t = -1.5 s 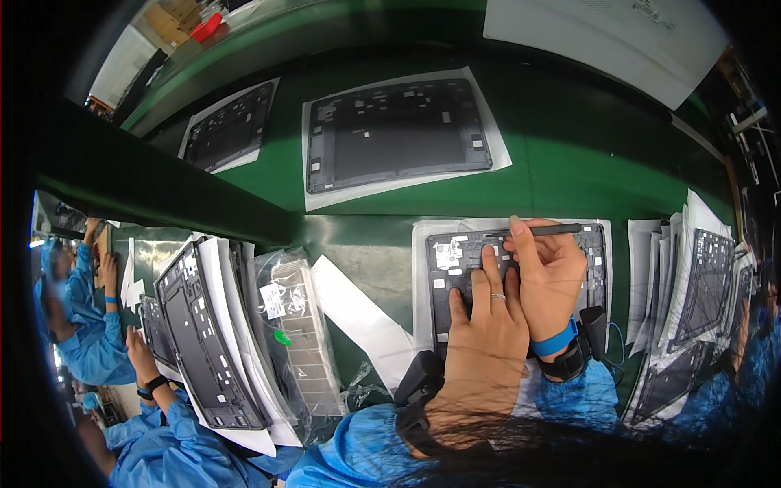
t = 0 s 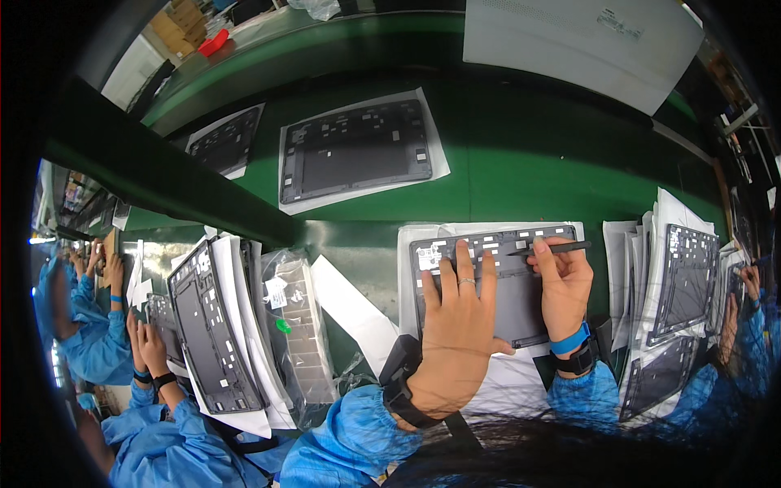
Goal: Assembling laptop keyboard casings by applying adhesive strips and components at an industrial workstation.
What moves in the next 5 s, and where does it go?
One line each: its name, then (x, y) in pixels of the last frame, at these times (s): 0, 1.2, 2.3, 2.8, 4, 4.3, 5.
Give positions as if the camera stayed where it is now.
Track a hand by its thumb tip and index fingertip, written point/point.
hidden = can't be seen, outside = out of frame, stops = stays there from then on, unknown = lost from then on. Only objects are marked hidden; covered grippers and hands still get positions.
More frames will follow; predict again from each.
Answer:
black tweezers: (555, 248) (401, 359) (601, 260) (598, 265) (618, 269) (619, 268) (577, 388)
dark casing on white liner: (498, 289) (498, 289) (498, 289) (498, 289) (530, 283) (528, 251) (626, 200)
left hand: (508, 345)/(482, 252) (384, 356)/(363, 307) (551, 341)/(553, 279) unknown
right hand: (539, 243)/(541, 242) (399, 384)/(400, 370) (585, 251)/(586, 253) (582, 256)/(584, 258) (607, 261)/(606, 254) (611, 261)/(609, 254) (558, 405)/(565, 388)

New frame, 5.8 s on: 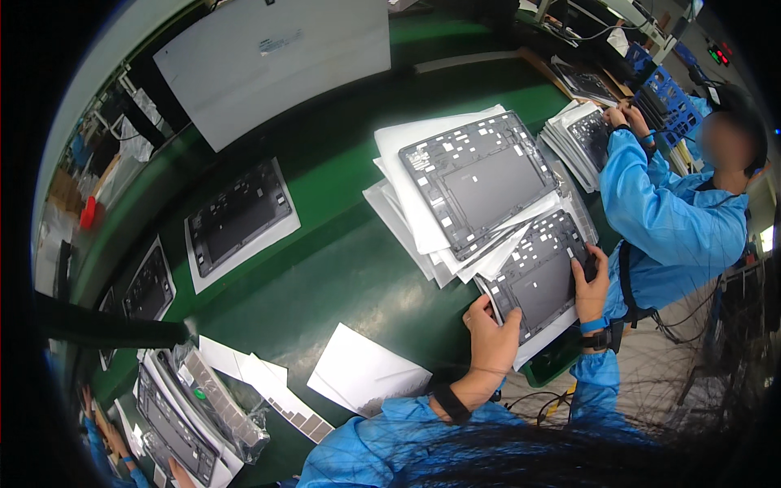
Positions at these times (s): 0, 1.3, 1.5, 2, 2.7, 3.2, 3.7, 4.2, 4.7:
black tweezers: (588, 264) hidden hidden (563, 296) (396, 369) (398, 371) (397, 373) (320, 244) (306, 243)
dark casing on white liner: (537, 273) (552, 307) (555, 335) (307, 314) (304, 290) (304, 290) (304, 290) (306, 288) (312, 289)
left hand: (514, 310)/(489, 297) (508, 332)/(508, 315) (496, 369)/(503, 344) (251, 369)/(247, 342) (379, 416)/(345, 382) (396, 416)/(356, 383) (394, 416)/(354, 381) (317, 341)/(273, 310) (335, 325)/(289, 295)
right hand: (575, 262)/(588, 247) (650, 276)/(632, 259) (651, 284)/(637, 262) (563, 301)/(548, 288) (389, 382)/(387, 372) (391, 381)/(390, 376) (390, 382)/(391, 375) (308, 246)/(314, 245) (291, 252)/(299, 250)

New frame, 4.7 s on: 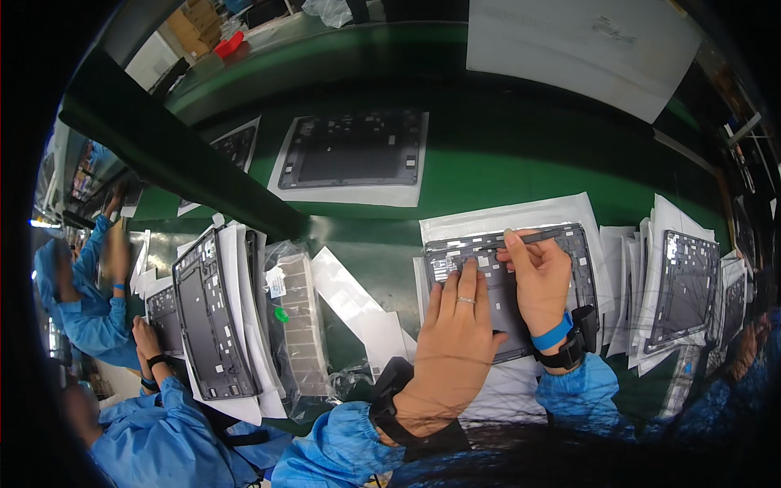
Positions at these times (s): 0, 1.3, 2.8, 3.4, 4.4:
black tweezers: (527, 238) (487, 294) (612, 269) (610, 270) (604, 256)
left hand: (501, 336)/(478, 278) (409, 385)/(398, 320) (565, 342)/(565, 280) (561, 342)/(562, 280) (422, 289)/(395, 280)
right hand: (509, 236)/(510, 237) (462, 312)/(462, 298) (603, 264)/(601, 261) (600, 264)/(599, 263) (587, 264)/(597, 246)

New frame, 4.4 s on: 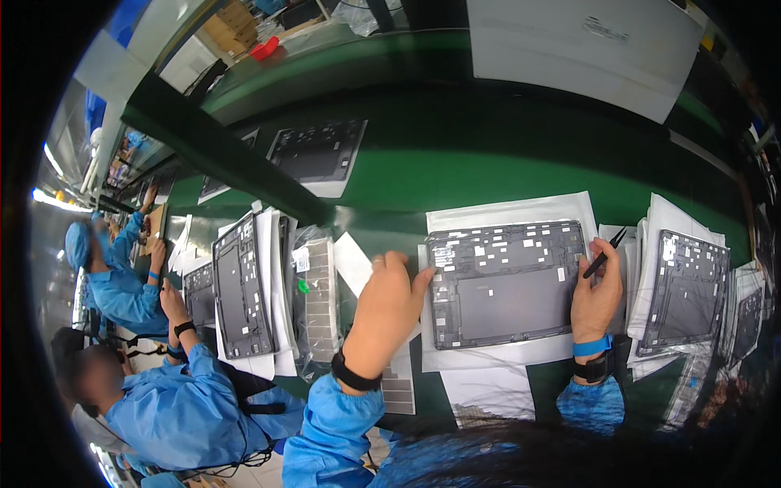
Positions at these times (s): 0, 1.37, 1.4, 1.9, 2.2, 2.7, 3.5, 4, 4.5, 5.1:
black tweezers: (604, 254) (532, 267) (536, 262) (546, 346) (529, 364) (497, 395) (517, 384) (518, 224) stops
dark casing on white liner: (506, 283) (515, 296) (519, 291) (438, 149) (418, 145) (354, 149) stops
left hand: (425, 273)/(403, 264) (451, 272)/(459, 257) (454, 268)/(462, 252) (374, 133)/(373, 135) (388, 123)/(370, 113) (465, 429)/(457, 366) (467, 428)/(458, 360) (497, 318)/(477, 259) (498, 317)/(478, 264) (502, 309)/(482, 240)
right hand: (587, 261)/(596, 244) (507, 293)/(505, 276) (511, 287)/(509, 270) (531, 365)/(522, 357) (520, 365)/(518, 355) (481, 404)/(486, 395) (507, 389)/(510, 381) (506, 223)/(506, 219) stops

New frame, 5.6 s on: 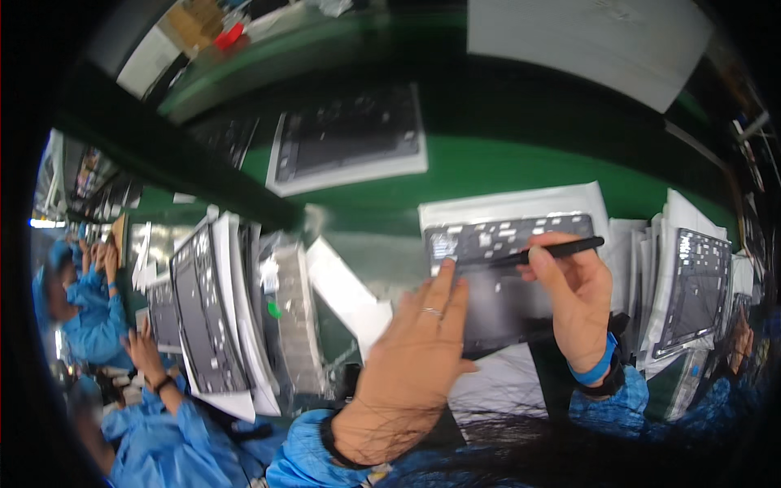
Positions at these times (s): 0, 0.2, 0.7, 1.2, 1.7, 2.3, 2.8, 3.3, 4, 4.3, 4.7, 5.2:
black tweezers: (549, 251) (462, 346) (436, 375) (615, 265) (627, 262) (625, 265) (632, 265) (680, 286) (720, 306) (721, 303) (725, 299) (728, 297)
dark casing on white liner: (512, 281) (512, 281) (512, 281) (512, 281) (512, 281) (512, 281) (512, 281) (500, 212) (450, 129) stops
left hand: (468, 368)/(457, 278) (395, 399)/(403, 311) (398, 403)/(403, 315) (455, 386)/(448, 290) (570, 332)/(582, 262) (567, 337)/(580, 266) (581, 314)/(597, 264) (566, 268)/(573, 222) (667, 316)/(648, 278) (665, 306)/(635, 261) (673, 333)/(667, 272) (686, 308)/(653, 271)
right hand: (539, 250)/(536, 238) (443, 370)/(443, 351) (427, 393)/(430, 380) (603, 260)/(597, 257) (618, 254)/(618, 253) (612, 259)/(618, 254) (621, 259)/(625, 255) (615, 415)/(632, 399) (715, 296)/(722, 287) (716, 296)/(722, 291) (718, 289)/(722, 285) (723, 287)/(725, 282)

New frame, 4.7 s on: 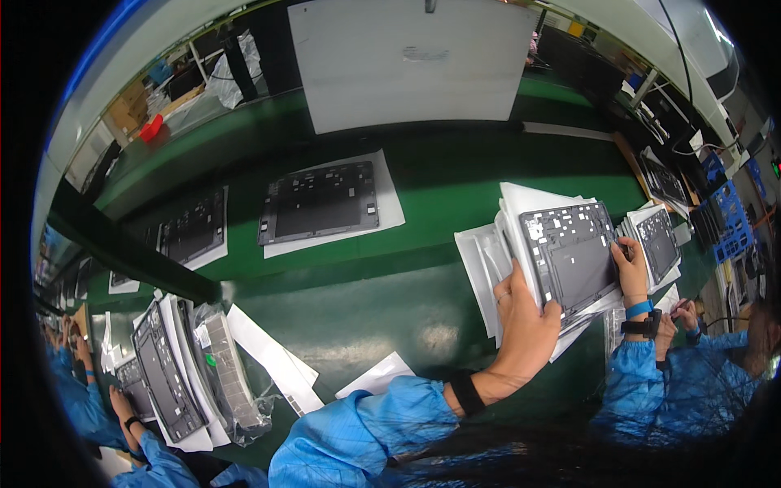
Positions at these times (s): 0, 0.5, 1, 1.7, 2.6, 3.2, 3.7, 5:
black tweezers: (626, 251) (632, 247) (632, 247) hidden (469, 283) (519, 336) (430, 415) (387, 258)
stack of casings with liners: (571, 259) (588, 253) (578, 257) (586, 247) (367, 311) (395, 315) stops
left hand: (548, 306)/(518, 258) (558, 280)/(515, 263) (553, 299)/(519, 266) (574, 275)/(509, 243) (293, 347)/(290, 315) (333, 406)/(307, 362) (413, 457)/(386, 413) (409, 367)/(370, 301)
right hand: (613, 247)/(618, 241) (621, 242)/(623, 237) (621, 243)/(623, 238) (618, 239)/(617, 233) (448, 288)/(465, 258) (491, 348)/(494, 327) (422, 423)/(422, 409) (375, 258)/(378, 258)

